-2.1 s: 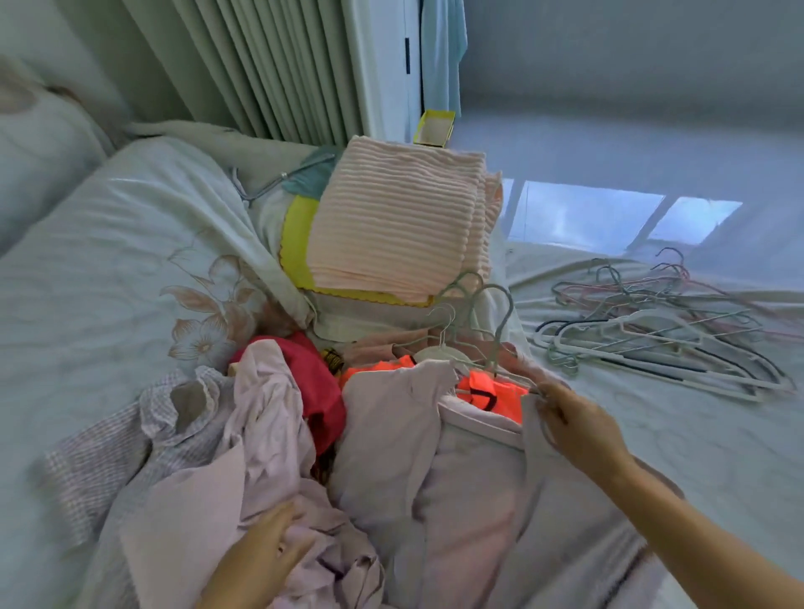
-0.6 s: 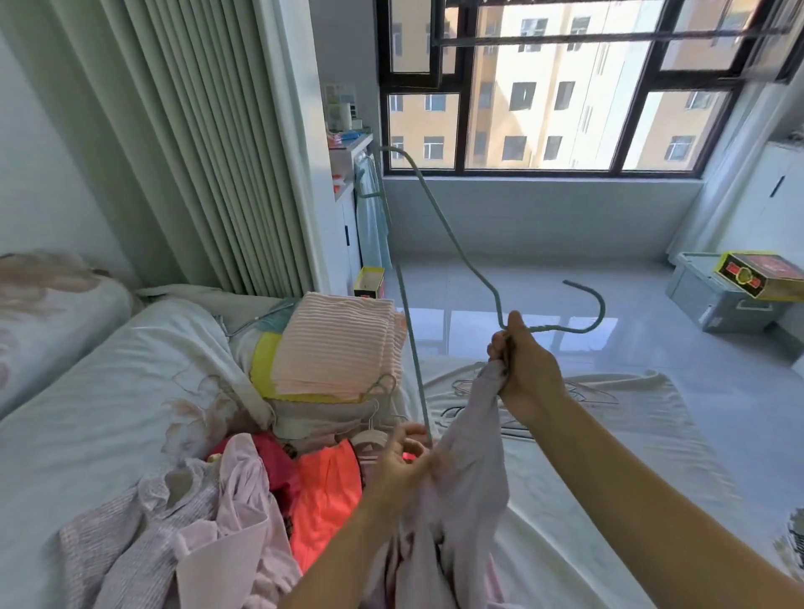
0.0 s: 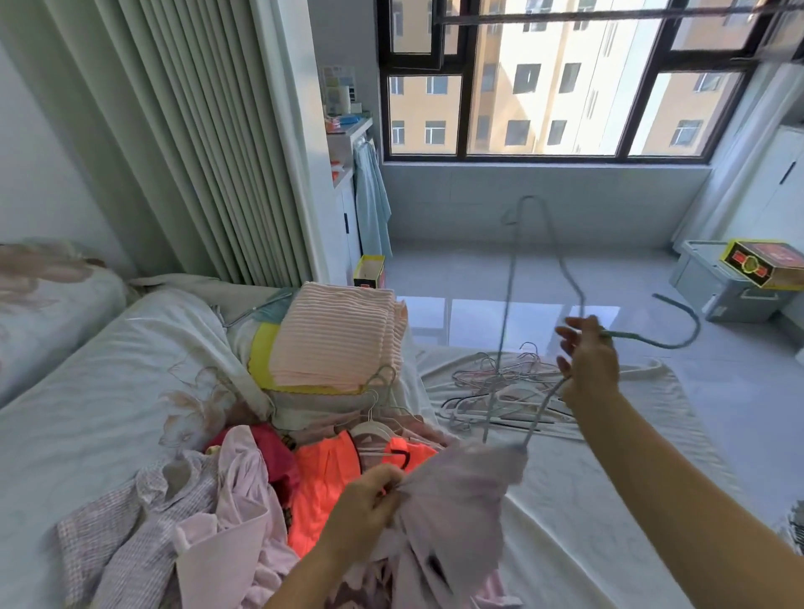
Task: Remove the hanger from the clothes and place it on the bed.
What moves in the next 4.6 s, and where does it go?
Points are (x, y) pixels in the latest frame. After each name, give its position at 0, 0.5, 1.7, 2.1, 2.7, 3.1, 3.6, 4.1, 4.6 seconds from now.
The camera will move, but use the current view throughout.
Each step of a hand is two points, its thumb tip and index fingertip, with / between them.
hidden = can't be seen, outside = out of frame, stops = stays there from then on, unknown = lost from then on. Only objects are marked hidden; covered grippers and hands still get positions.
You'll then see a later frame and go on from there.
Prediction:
pale lilac-gray garment: (446, 527) (259, 588) (233, 512) stops
green wire hanger: (546, 333) (522, 436) hidden (495, 392) hidden hidden hidden hidden hidden
neon orange zip jacket: (329, 483) (329, 483) (329, 483) (371, 493) (440, 507) (489, 518) (509, 491) (493, 519) (451, 549)
white hanger with black grips: (372, 433) (372, 433) (372, 433) (391, 430) (438, 422) (498, 412) (582, 379) (526, 314) (614, 318)
left hand: (407, 493)/(413, 486) (172, 474)/(176, 491) unknown
right hand: (588, 315)/(565, 320) (529, 401)/(525, 412) unknown

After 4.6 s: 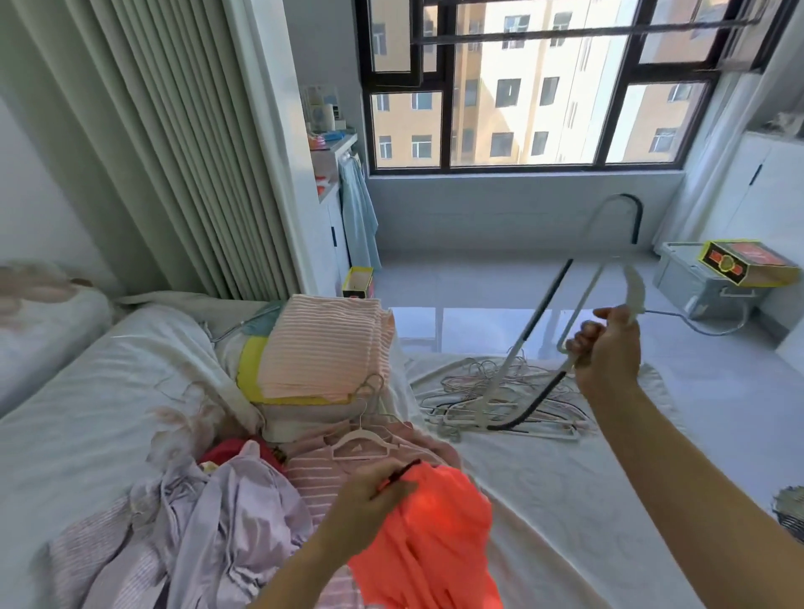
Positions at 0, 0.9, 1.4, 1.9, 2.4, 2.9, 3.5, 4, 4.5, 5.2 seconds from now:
neon orange zip jacket: (427, 540) (246, 549) (198, 551) stops
white hanger with black grips: (578, 314) (513, 391) (498, 409) (498, 409) (498, 409) hidden hidden hidden hidden hidden
pink striped rabbit shirt: (327, 483) (327, 483) (341, 493) (358, 505) (378, 518) (415, 602) outside (479, 605) (436, 592) (156, 551)
white hanger with black grips: (362, 443) (362, 443) (378, 454) (395, 464) (413, 476) (467, 466) (502, 460) (512, 488) (510, 350) (556, 463)

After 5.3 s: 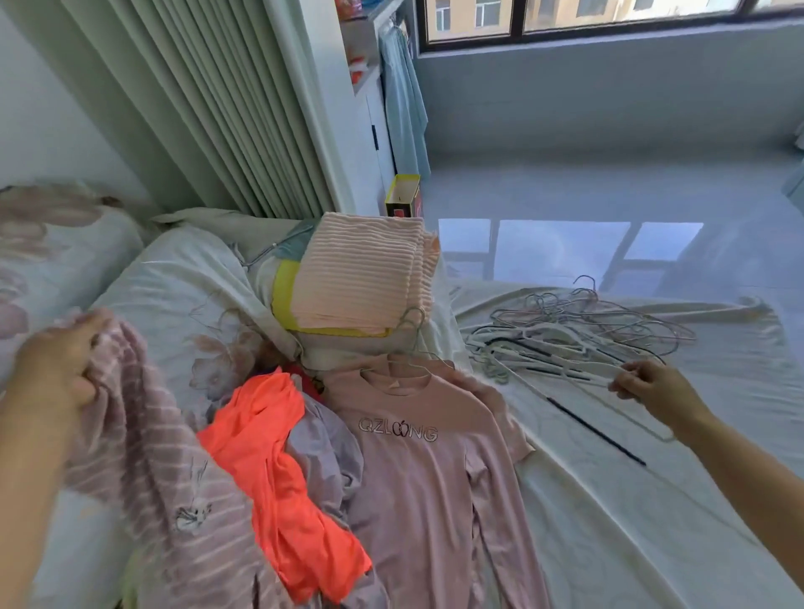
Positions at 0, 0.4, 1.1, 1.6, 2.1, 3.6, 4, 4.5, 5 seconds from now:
pink striped rabbit shirt: (170, 483) (252, 456) (351, 450) stops
white hanger with black grips: (603, 402) (556, 354) (563, 354) (563, 354) (563, 354) (563, 354) (563, 354) (563, 354) hidden
pink lettered sweatshirt: (421, 483) (421, 483) (403, 485) (404, 516) (418, 588) (448, 554) (264, 527) (274, 471) (266, 466)
green wire hanger: hidden (394, 364) (376, 390) (406, 438) (479, 464) (746, 371) (644, 469) (569, 411) (524, 343)
left hand: (151, 324)/(149, 333) (313, 465)/(293, 432) (301, 493)/(288, 467) (339, 407)/(346, 404) (313, 440)/(299, 438) (405, 394)/(417, 419) (113, 349)/(137, 392) (345, 440)/(341, 414) (308, 493)/(302, 467)
right hand: (620, 377)/(619, 381) (521, 344)/(532, 348) (394, 398)/(396, 412) (438, 448)/(475, 474) (438, 454)/(447, 489) outside (673, 406)/(648, 431) (563, 367)/(563, 373) (494, 337)/(510, 328)

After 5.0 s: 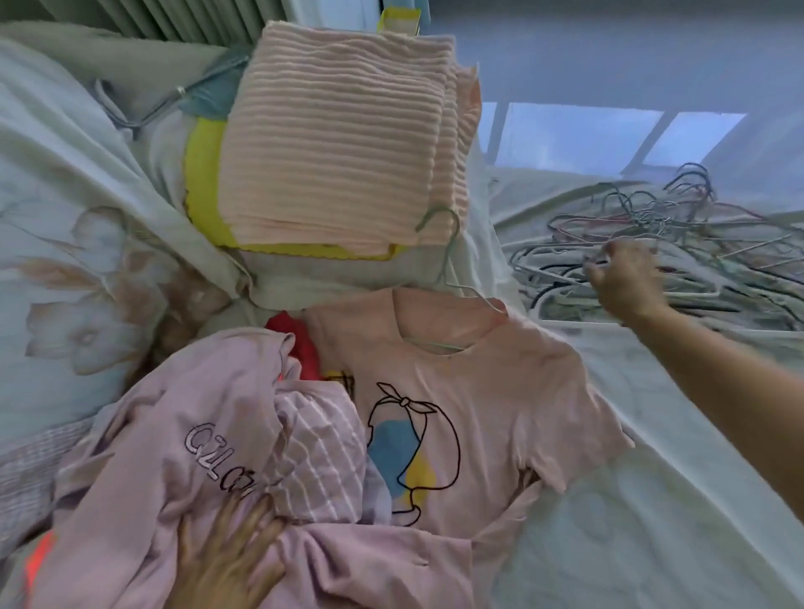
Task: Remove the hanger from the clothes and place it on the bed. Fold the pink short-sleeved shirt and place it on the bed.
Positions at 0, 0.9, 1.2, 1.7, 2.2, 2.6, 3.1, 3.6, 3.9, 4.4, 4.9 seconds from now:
pink short-sleeved graphic shirt: (446, 433) outside hidden hidden outside outside (303, 547) (295, 528) (293, 534) outside outside
green wire hanger: (442, 299) outside hidden hidden hidden outside (683, 325) (683, 325) (683, 325) (683, 325) hidden
left hand: (270, 531)/(258, 480) (315, 564)/(314, 520) unknown

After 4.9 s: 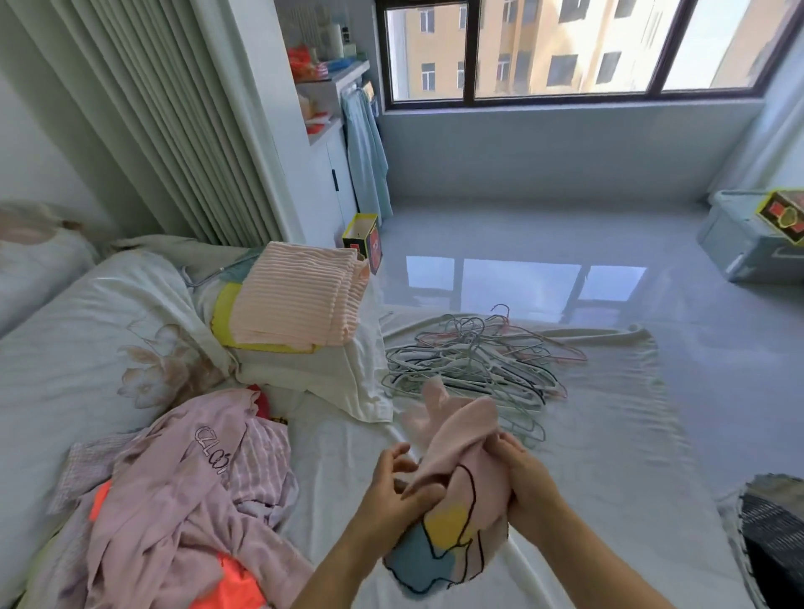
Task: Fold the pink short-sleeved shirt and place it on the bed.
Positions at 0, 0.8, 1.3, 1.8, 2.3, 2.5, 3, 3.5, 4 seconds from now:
pink short-sleeved graphic shirt: (450, 496) (528, 530) (491, 498) (540, 501) (525, 484) (537, 491) (505, 477) (531, 495) (537, 377)
left hand: (450, 486)/(421, 447) (541, 392)/(531, 345) (416, 307)/(402, 295) (403, 370)/(371, 376) (375, 360)/(355, 358) (357, 352)/(360, 362) (389, 362)/(372, 369) (382, 349)/(367, 371) (388, 287)/(384, 303)
right hand: (470, 428)/(465, 436) (581, 476)/(595, 427) (586, 426)/(587, 449) (694, 426)/(713, 409) (691, 365)/(715, 376) (697, 351)/(723, 351) (690, 362)/(677, 384) (671, 364)/(687, 372) (717, 320)/(714, 320)

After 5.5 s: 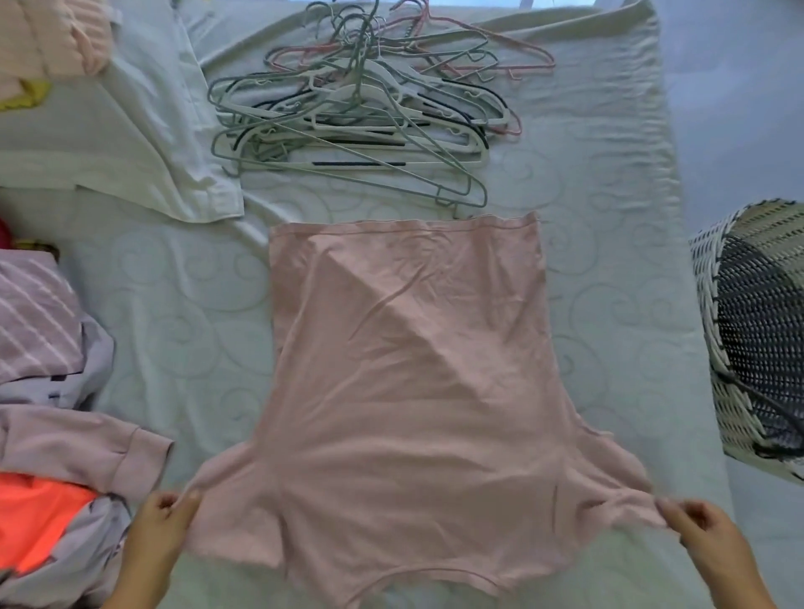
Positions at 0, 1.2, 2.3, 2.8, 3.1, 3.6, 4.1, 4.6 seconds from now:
pink short-sleeved graphic shirt: (421, 408) (418, 377) (406, 364) (408, 378) (429, 384) (452, 390) stops
left hand: (212, 489)/(189, 516) (274, 281)/(268, 283) (287, 414)/(258, 427) (235, 499)/(233, 497) outside/(374, 589) (337, 467)/(320, 460) (348, 573)/(340, 540) (329, 573)/(333, 576)
right hand: (656, 508)/(668, 520) (524, 232)/(558, 231) (297, 289)/(296, 266) (283, 316)/(284, 324) (388, 318)/(378, 323) (403, 474)/(411, 468) (407, 495)/(418, 494) (424, 498)/(439, 465)

